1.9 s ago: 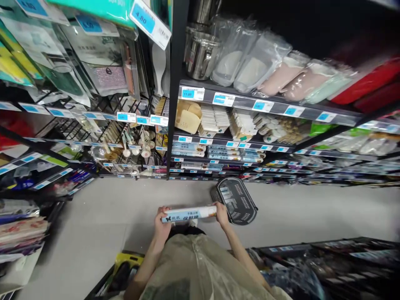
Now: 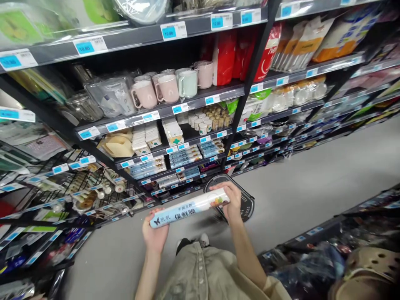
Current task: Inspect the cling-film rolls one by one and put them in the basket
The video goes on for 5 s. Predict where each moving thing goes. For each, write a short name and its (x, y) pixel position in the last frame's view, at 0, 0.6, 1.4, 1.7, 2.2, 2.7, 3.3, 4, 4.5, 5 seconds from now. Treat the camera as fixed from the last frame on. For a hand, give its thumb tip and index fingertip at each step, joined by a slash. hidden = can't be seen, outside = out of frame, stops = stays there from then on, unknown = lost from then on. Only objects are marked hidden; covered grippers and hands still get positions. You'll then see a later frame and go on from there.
blue and white cling-film roll: (189, 208) (190, 208) (193, 216) (193, 218) (193, 220) (194, 210) (196, 217) (191, 220) (176, 217) (172, 210)
left hand: (154, 216)/(151, 214) (154, 215)/(152, 212) (155, 221)/(153, 218) (154, 222)/(152, 222) (155, 224)/(152, 223) (156, 219)/(153, 215) (160, 237)/(157, 224) (151, 247)/(148, 233) (134, 232)/(128, 222) (133, 219)/(130, 214)
right hand: (223, 187)/(220, 189) (222, 188)/(227, 186) (227, 199)/(232, 197) (227, 202)/(231, 200) (227, 204)/(231, 201) (229, 190)/(232, 186) (230, 189)/(245, 183) (224, 195)/(220, 196) (205, 202)/(201, 193) (202, 190)/(198, 189)

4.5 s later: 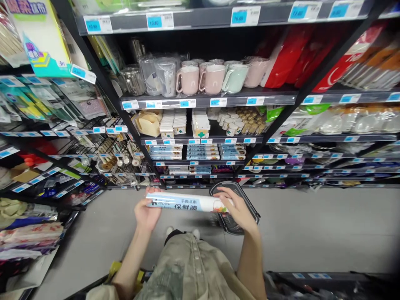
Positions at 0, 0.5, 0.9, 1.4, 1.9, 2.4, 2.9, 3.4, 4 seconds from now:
blue and white cling-film roll: (189, 203) (186, 195) (191, 197) (189, 195) (191, 193) (192, 196) (196, 197) (190, 203) (199, 199)
left hand: (151, 201)/(147, 191) (151, 190)/(148, 185) (152, 192)/(150, 185) (150, 185)/(150, 178) (151, 185)/(154, 180) (143, 189)/(143, 185) (153, 190)/(154, 187) (156, 201)/(151, 195) (167, 192)/(170, 187)
right hand: (220, 200)/(217, 190) (220, 187)/(215, 185) (229, 192)/(221, 193) (228, 194)/(222, 193) (219, 198)/(234, 183) (227, 188)/(230, 182) (231, 196)/(238, 193) (224, 192)/(223, 194) (230, 195)/(230, 195)

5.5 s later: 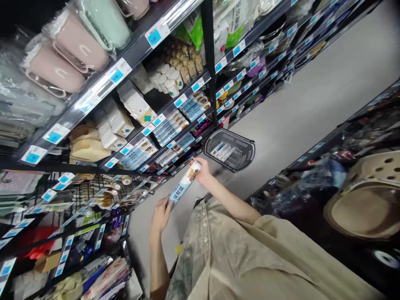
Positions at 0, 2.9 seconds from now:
blue and white cling-film roll: (185, 182) (226, 141)
left hand: (171, 202)/(171, 196) (198, 183)/(201, 186)
right hand: (193, 159)/(195, 161) (226, 177)/(228, 177)

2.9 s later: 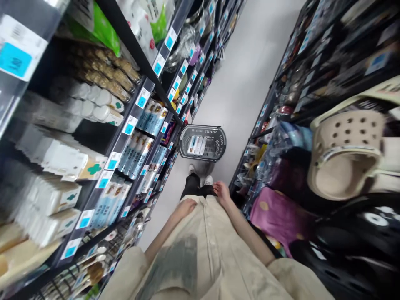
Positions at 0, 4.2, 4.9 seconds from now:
blue and white cling-film roll: hidden (170, 208) (165, 250)
left hand: (194, 204)/(198, 205) (159, 220)/(159, 211) (149, 293)/(147, 291)

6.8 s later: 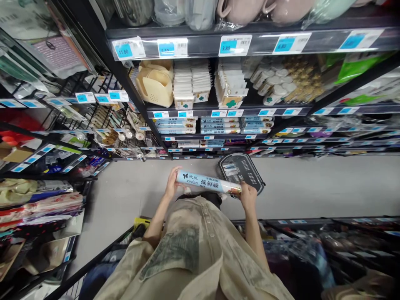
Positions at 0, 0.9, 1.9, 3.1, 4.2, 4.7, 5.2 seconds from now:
blue and white cling-film roll: (209, 183) (208, 185) (207, 189) (204, 191) (201, 192) stops
left hand: (179, 174)/(185, 172) (175, 177)/(181, 177) (171, 179)/(178, 181) (168, 181)/(175, 175) (165, 183)/(171, 186) stops
right hand: (242, 181)/(238, 192) (244, 181)/(235, 183) (248, 186)/(237, 187) (246, 188)/(235, 188) (239, 186)/(244, 173) (238, 185)/(233, 175) (239, 188)/(227, 188)

